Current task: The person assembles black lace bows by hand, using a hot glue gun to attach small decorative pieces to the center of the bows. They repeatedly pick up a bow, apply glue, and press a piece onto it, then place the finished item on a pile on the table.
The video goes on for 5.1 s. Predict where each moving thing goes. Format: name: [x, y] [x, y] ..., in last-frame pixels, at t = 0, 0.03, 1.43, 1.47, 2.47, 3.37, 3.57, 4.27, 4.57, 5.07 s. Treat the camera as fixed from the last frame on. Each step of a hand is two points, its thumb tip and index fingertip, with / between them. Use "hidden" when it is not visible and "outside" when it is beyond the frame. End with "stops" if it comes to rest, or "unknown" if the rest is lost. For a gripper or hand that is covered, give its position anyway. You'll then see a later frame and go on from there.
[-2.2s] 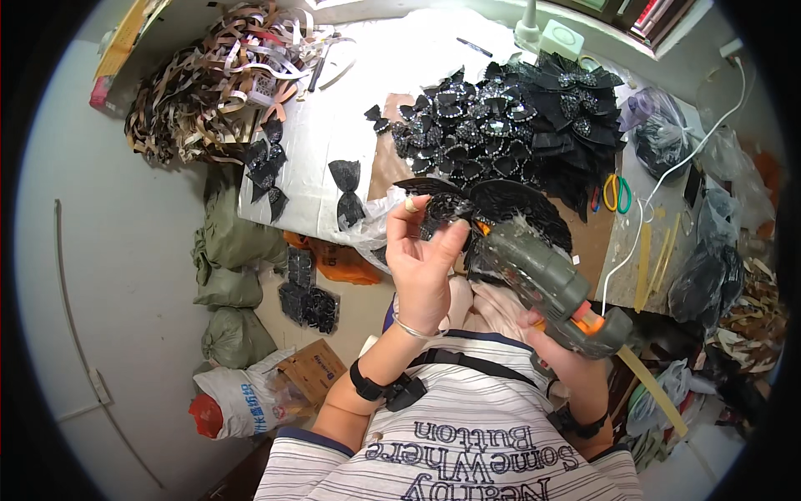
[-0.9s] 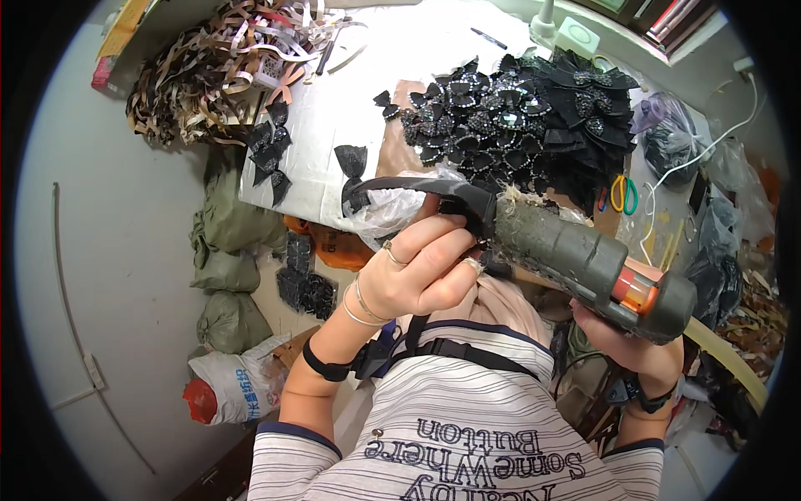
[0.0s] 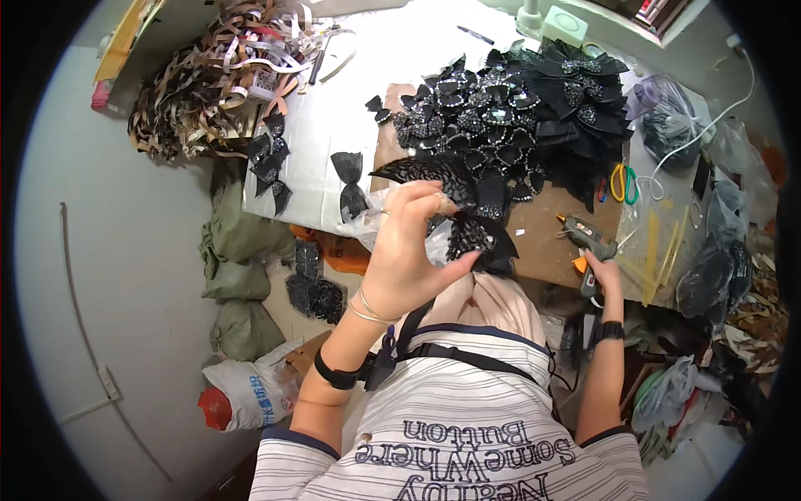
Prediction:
black lace bow: [466, 210] [467, 210] [388, 265] [388, 265] [422, 252] [418, 294] [419, 293] [359, 252] [364, 196] [350, 178]
left hand: [465, 251]/[446, 200] [468, 254]/[452, 201] [377, 253]/[380, 241] [376, 252]/[379, 240] [414, 247]/[417, 235] [413, 330]/[409, 304] [421, 321]/[412, 303] [363, 267]/[361, 264] [318, 215]/[315, 212] [296, 190]/[287, 189]
right hand: [588, 255]/[591, 257] [588, 250]/[593, 251] [416, 263]/[406, 269] [421, 253]/[408, 267] [425, 281]/[419, 266] [437, 293]/[424, 261] [423, 288]/[411, 257] [360, 245]/[360, 242] [370, 192]/[372, 184] [363, 181]/[373, 166]

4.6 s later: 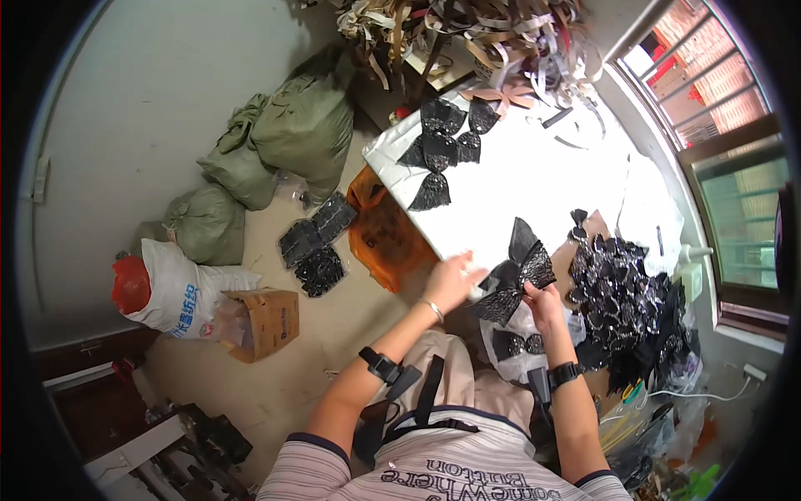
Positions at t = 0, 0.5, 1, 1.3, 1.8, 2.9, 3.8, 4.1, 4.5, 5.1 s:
hot glue gun: [593, 411] [593, 411] [593, 411] [593, 411] [593, 411] [620, 435] [636, 438] [643, 438] [640, 436] [638, 428]
black lace bow: [519, 283] [515, 262] stops
black lace bow: [434, 172] [452, 182] [522, 271] [540, 259] [597, 351] [636, 415] [652, 413] [649, 411] [638, 402] [643, 415]
left hand: [478, 269]/[469, 254] [453, 202]/[441, 188] [493, 275]/[528, 231] [523, 269]/[545, 224] [582, 342]/[579, 323] [621, 406]/[627, 402] [636, 411]/[641, 399] [643, 396]/[642, 385] [627, 389]/[624, 380] [632, 404]/[631, 394]
right hand: [525, 284]/[529, 276] [531, 273]/[543, 264] [543, 260]/[533, 256] [562, 271]/[551, 256] [593, 348]/[579, 379] [591, 449]/[598, 436] [612, 457]/[624, 450] [612, 463]/[627, 447] [610, 463]/[629, 441] [612, 452]/[616, 444]

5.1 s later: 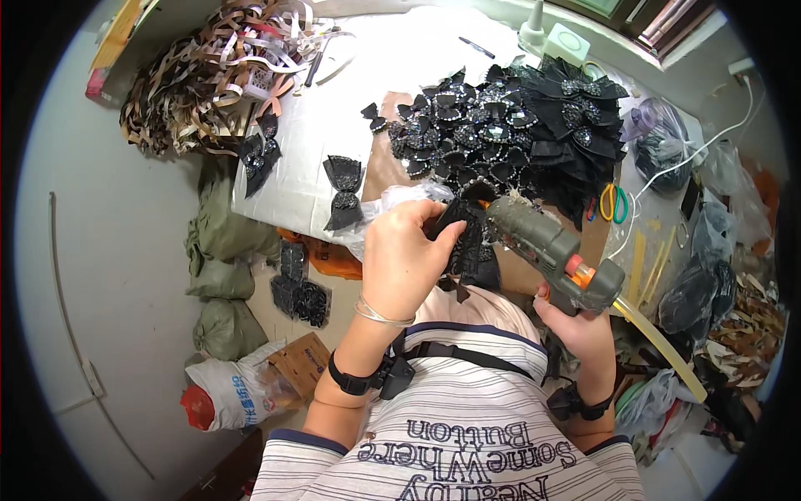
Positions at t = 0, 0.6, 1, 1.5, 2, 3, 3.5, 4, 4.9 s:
hot glue gun: [548, 248] [581, 263] stops
black lace bow: [464, 228] [458, 215] [477, 238] [479, 261] [455, 275] [391, 300] [381, 289] [359, 238] [340, 198]
left hand: [458, 226]/[442, 216] [441, 230]/[441, 226] [461, 265]/[461, 262] [447, 282]/[427, 237] [453, 289]/[447, 284] [382, 289]/[380, 285] [367, 283]/[371, 259] [357, 227]/[357, 221] [297, 163]/[282, 152]
right hand: [541, 305]/[543, 289] [574, 277]/[575, 277] [534, 274]/[504, 237] [484, 249]/[476, 238] [458, 265]/[455, 250] [418, 302]/[405, 280] [402, 313]/[394, 295] [373, 252]/[375, 242] [361, 201]/[366, 188]

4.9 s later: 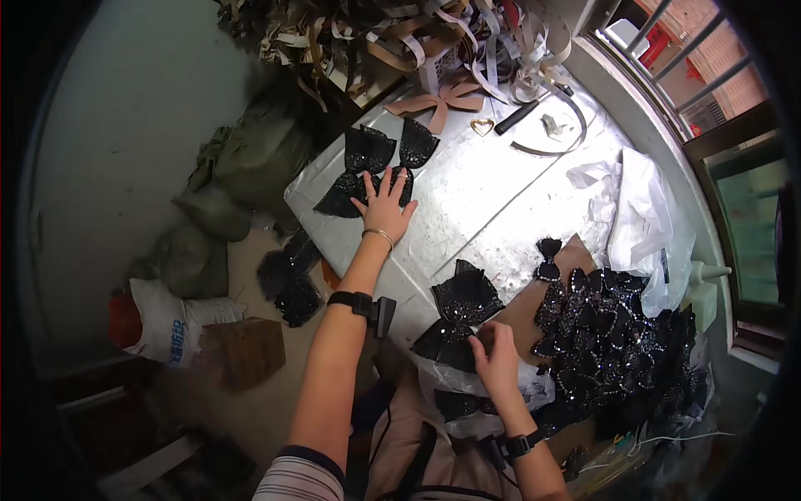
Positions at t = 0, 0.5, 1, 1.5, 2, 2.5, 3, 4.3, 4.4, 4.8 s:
hot glue gun: [573, 460] [573, 460] [573, 460] [573, 460] [573, 460] [573, 460] [573, 460] outside outside outside
black lace bow: [407, 165] [405, 289] outside outside outside outside outside outside outside outside
left hand: [414, 208]/[404, 177] [407, 297]/[398, 287] outside/[490, 494] outside outside outside outside outside outside outside
right hand: [474, 341]/[488, 330] [505, 387]/[504, 384] outside/[512, 487] outside outside outside outside outside outside outside

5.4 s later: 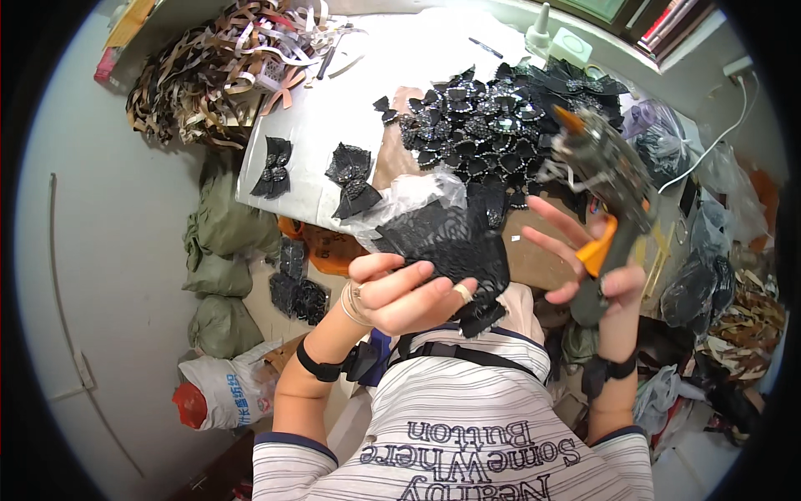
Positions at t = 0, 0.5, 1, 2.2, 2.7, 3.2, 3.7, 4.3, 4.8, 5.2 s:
hot glue gun: [606, 175] [542, 143] [553, 136] [576, 269] [560, 261] [596, 247] [570, 254] stops
black lace bow: [461, 257] [482, 251] [479, 219] [470, 228] [468, 232] [474, 230] [477, 209] [458, 231] [440, 250] [434, 259]
left hand: [465, 278]/[455, 288] [465, 271]/[478, 266] [472, 274]/[488, 231] [442, 271]/[454, 256] [444, 269]/[454, 256] [445, 235]/[452, 226] [460, 231]/[458, 199] [450, 349]/[445, 219] [454, 268]/[442, 234] [449, 273]/[440, 240]
right hand: [604, 291]/[599, 220] [560, 245]/[534, 189] [555, 212]/[542, 172] [608, 316]/[594, 279] [587, 312]/[583, 282] [600, 313]/[587, 269] [569, 257]/[577, 245] [470, 227]/[458, 219] [451, 237]/[444, 228] [446, 244]/[441, 235]

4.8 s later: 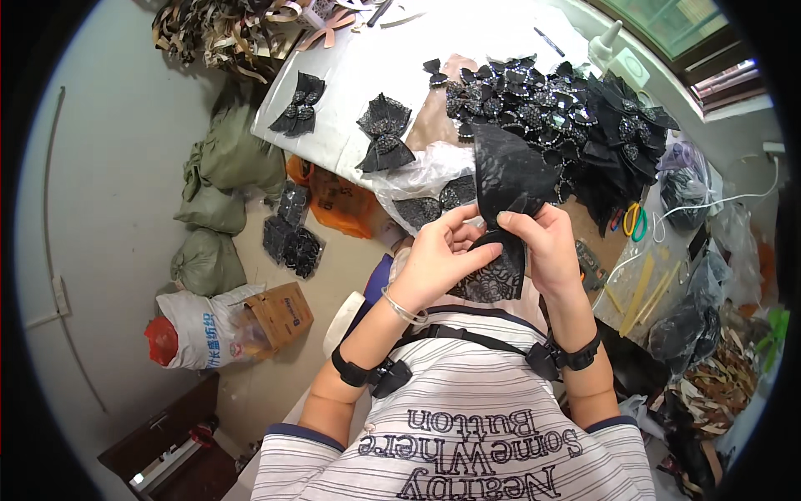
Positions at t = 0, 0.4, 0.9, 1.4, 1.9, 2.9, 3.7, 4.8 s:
hot glue gun: [588, 266] [588, 266] [588, 266] [588, 266] [588, 266] [588, 266] hidden [615, 297]
black lace bow: [499, 228] [492, 236] [443, 198] [420, 151] [387, 137] stops
black lace bow: [300, 105] [300, 105] [300, 105] [297, 105] [290, 100] [482, 164] [554, 219] [534, 148]
left hand: [498, 250]/[490, 212] [493, 254]/[486, 218] [426, 214]/[419, 203] [306, 117]/[294, 111] [297, 127]/[292, 112] [455, 197]/[439, 153] [514, 245]/[512, 172] [525, 165]/[503, 137]
right hand: [504, 218]/[497, 207] [496, 223]/[490, 213] [436, 187]/[434, 185] [422, 145]/[425, 138] [365, 108]/[360, 114] [509, 188]/[499, 165] [580, 255]/[576, 231] [569, 340]/[581, 294]

